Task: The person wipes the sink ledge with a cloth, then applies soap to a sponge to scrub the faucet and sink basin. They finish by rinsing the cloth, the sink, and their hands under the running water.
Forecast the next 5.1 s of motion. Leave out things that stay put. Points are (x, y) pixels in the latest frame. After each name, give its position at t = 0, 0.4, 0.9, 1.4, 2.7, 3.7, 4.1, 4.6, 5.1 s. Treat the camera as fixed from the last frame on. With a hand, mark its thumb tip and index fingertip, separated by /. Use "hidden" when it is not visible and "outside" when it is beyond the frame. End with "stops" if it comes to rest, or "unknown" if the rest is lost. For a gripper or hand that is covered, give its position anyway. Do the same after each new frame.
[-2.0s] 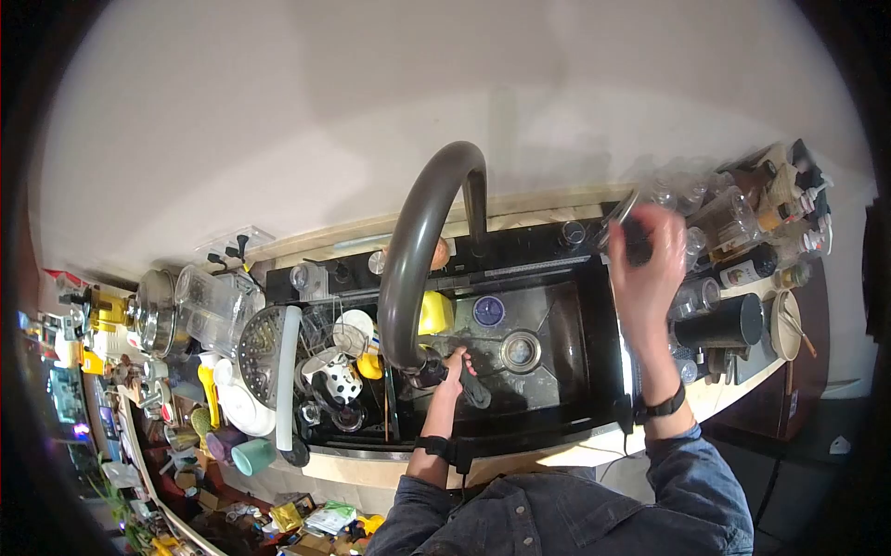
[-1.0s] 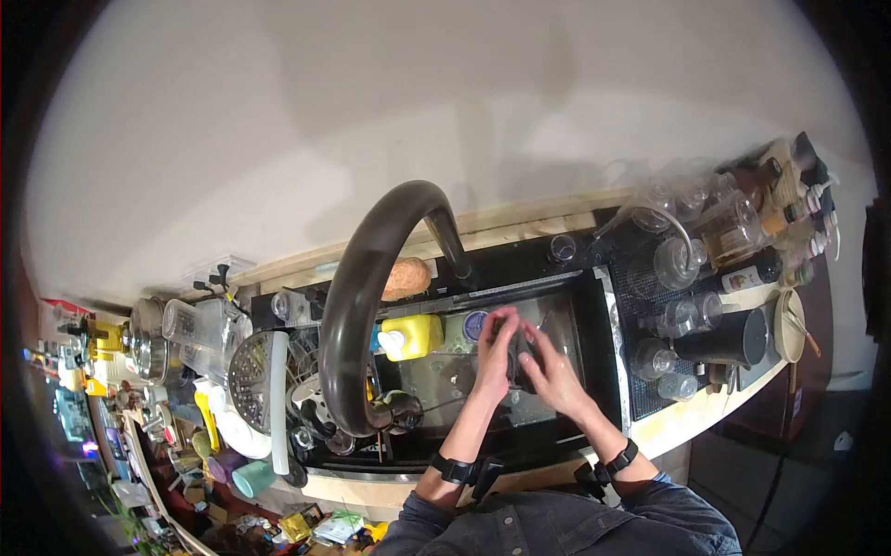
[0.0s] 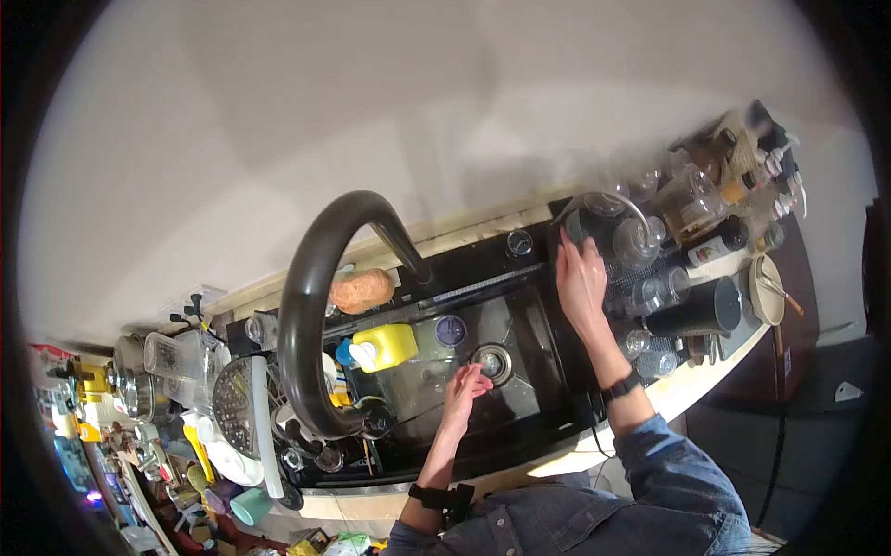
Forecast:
dark gray cloth: (579, 232) (565, 246) (571, 219) (563, 220) (476, 250) (543, 256) (496, 261) (529, 270) (507, 237)
thin curved metal faucet spout: (614, 197) (614, 197) (614, 197) (595, 204) (584, 204) stops
left hand: (476, 368)/(483, 367) (477, 366)/(487, 366) (478, 367)/(487, 368) (468, 373)/(478, 373) (469, 374)/(477, 375) (463, 383)/(471, 383) (485, 371)/(492, 371) (445, 390)/(454, 390) (462, 389)/(470, 390)
right hand: (562, 254)/(564, 245) (558, 272)/(559, 259) (550, 227)/(558, 221) (550, 227)/(558, 221) (481, 263)/(488, 256) (536, 271)/(543, 257) (492, 280)/(499, 259) (539, 286)/(536, 269) (505, 255)/(510, 245)

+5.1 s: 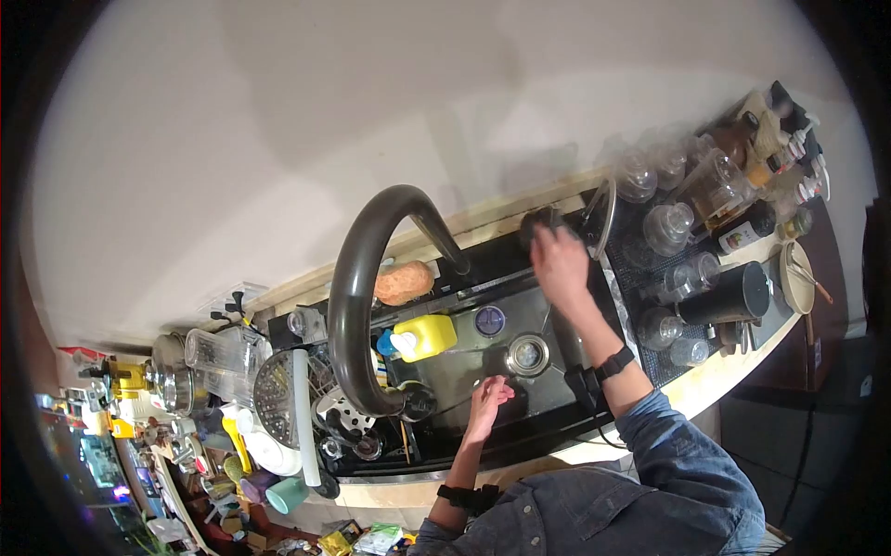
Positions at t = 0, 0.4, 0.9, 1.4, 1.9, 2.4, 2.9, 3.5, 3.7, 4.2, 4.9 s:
dark gray cloth: (540, 227) (509, 229) (469, 286) (471, 282) (469, 246) (480, 238) (477, 226) (488, 198) (498, 219) (528, 212) (512, 216)
left hand: (499, 377)/(507, 378) (492, 379)/(500, 380) (505, 368)/(514, 370) (485, 384)/(493, 384) (494, 382)/(500, 383) (482, 388)/(492, 390) (481, 384)/(489, 383) (491, 376)/(495, 376) (491, 379)/(496, 380) (484, 386)/(489, 386) (485, 376)/(490, 383)
right hand: (539, 244)/(544, 235) (506, 248)/(507, 226) (470, 313)/(472, 308) (476, 301)/(472, 295) (475, 262)/(462, 250) (489, 265)/(473, 248) (488, 250)/(473, 239) (512, 211)/(506, 194) (478, 240)/(465, 228) (506, 234)/(508, 231) (499, 233)/(497, 229)

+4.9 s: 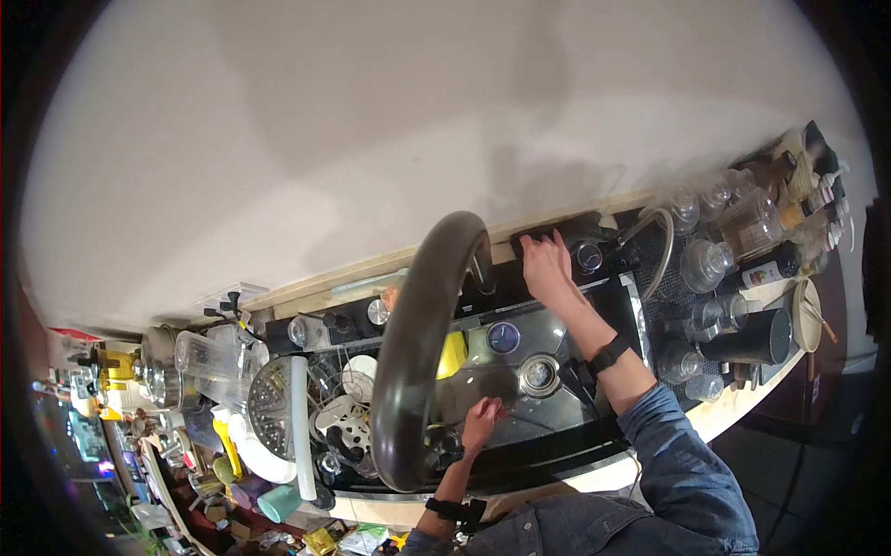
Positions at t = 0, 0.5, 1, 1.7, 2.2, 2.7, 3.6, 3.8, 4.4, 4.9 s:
dark gray cloth: (546, 235) (533, 240) (567, 228) (570, 234) (526, 237) (551, 230) (551, 232) (571, 234) (533, 238) (570, 230)
left hand: (498, 400)/(502, 406) (515, 383)/(520, 389) (497, 385)/(500, 393) (497, 397)/(503, 406) (496, 394)/(501, 405) (492, 395)/(496, 406) (497, 396)/(499, 407) (490, 398)/(492, 410) (499, 396)/(504, 408) (495, 404)/(494, 416)
right hand: (531, 252)/(528, 247) (492, 263)/(484, 251) (546, 253)/(549, 237) (520, 249)/(515, 247) (447, 270)/(440, 266) (492, 247)/(493, 252) (481, 253)/(485, 257) (501, 254)/(503, 253) (453, 273)/(447, 268) (517, 241)/(527, 245)

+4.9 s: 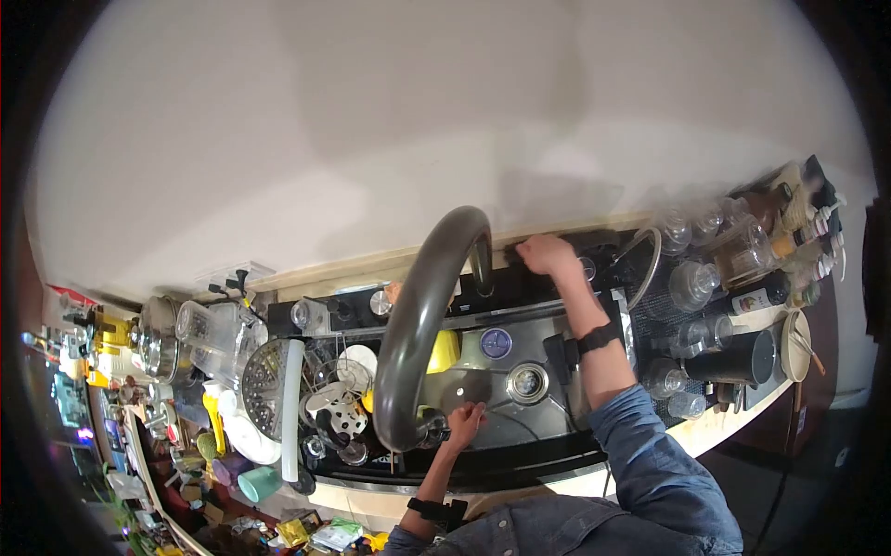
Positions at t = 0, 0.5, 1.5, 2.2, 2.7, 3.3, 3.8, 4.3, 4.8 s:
dark gray cloth: (568, 243) (522, 239) (553, 249) (537, 250) (554, 249) (555, 252) (506, 258) (526, 255) (506, 258)
left hand: (483, 404)/(480, 416) (489, 413)/(483, 426) (476, 408)/(473, 419) (485, 408)/(479, 420) (477, 409)/(475, 422) (465, 408)/(465, 421) (486, 408)/(479, 419) (473, 410)/(464, 424) (478, 416)/(466, 425)
right hand: (517, 249)/(527, 254) (529, 221)/(525, 209) (575, 237)/(598, 234) (561, 249)/(569, 247) (577, 245)/(582, 248) (578, 248)/(588, 237) (512, 263)/(519, 247) (549, 245)/(552, 242) (520, 265)/(524, 259)

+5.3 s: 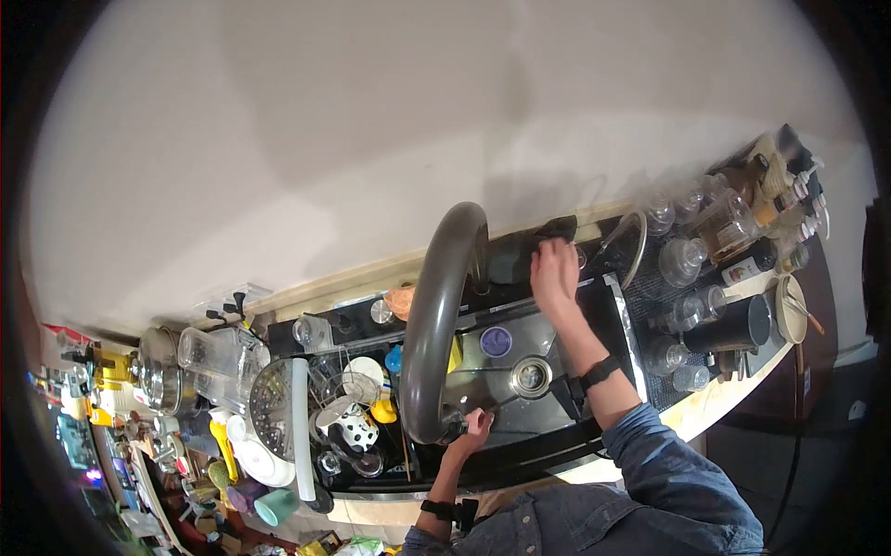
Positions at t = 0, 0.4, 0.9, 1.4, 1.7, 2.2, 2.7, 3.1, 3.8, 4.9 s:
dark gray cloth: (548, 234) (529, 246) (513, 248) (517, 249) (509, 265) (447, 265) (429, 270) (474, 254) (519, 251) (501, 259)
left hand: (494, 414)/(483, 422) (482, 416)/(474, 420) (490, 422)/(482, 426) (479, 408)/(470, 414) (473, 427)/(465, 415) (474, 413)/(470, 416) (445, 402)/(440, 411) (462, 411)/(455, 418) (468, 419)/(459, 419) (472, 407)/(462, 415)
right hand: (542, 254)/(543, 248) (550, 246)/(554, 242) (528, 258)/(532, 255) (540, 253)/(544, 249) (562, 250)/(567, 243) (465, 243)/(485, 250) (452, 265)/(466, 263) (509, 238)/(522, 242) (538, 241)/(546, 241) (529, 253)/(539, 252)

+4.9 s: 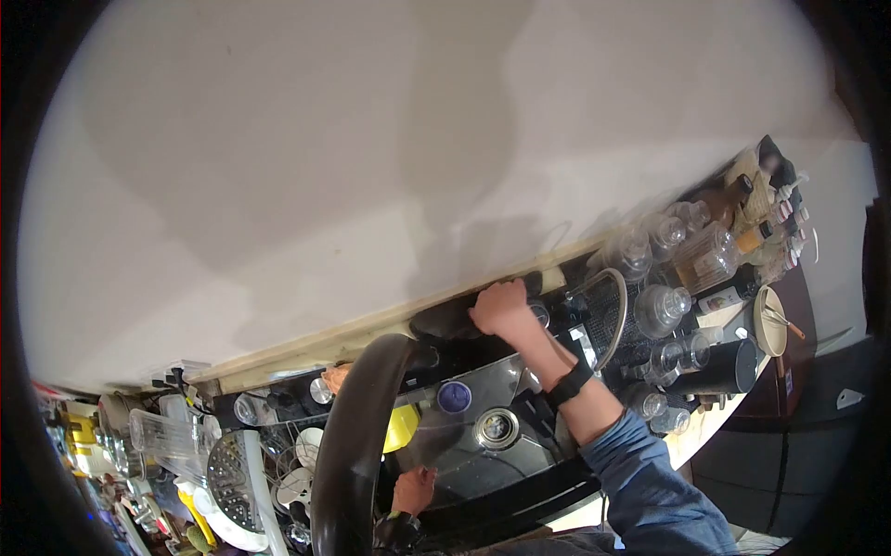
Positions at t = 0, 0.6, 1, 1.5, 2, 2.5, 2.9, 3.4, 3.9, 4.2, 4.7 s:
dark gray cloth: (451, 318) (494, 299) (438, 315) (506, 424) (488, 495) (419, 455) (423, 472) (402, 514) (434, 504) (444, 511) (405, 515)
left hand: (435, 473)/(426, 480) (431, 474)/(422, 480) (428, 484)/(416, 490) (446, 502)/(448, 498) (461, 509)/(466, 500) (437, 496)/(429, 487) (428, 480)/(421, 478) (377, 501)/(380, 493) (403, 470)/(403, 468) (407, 466)/(412, 454) (360, 486)/(389, 481)
right hand: (483, 311)/(494, 307) (459, 326)/(462, 318) (421, 320)/(433, 322) (534, 413)/(502, 417) (510, 473)/(484, 475) (430, 443)/(412, 422) (418, 459)/(408, 444) (384, 508)/(387, 494) (428, 505)/(437, 499) (439, 517)/(448, 510) (379, 510)/(387, 497)

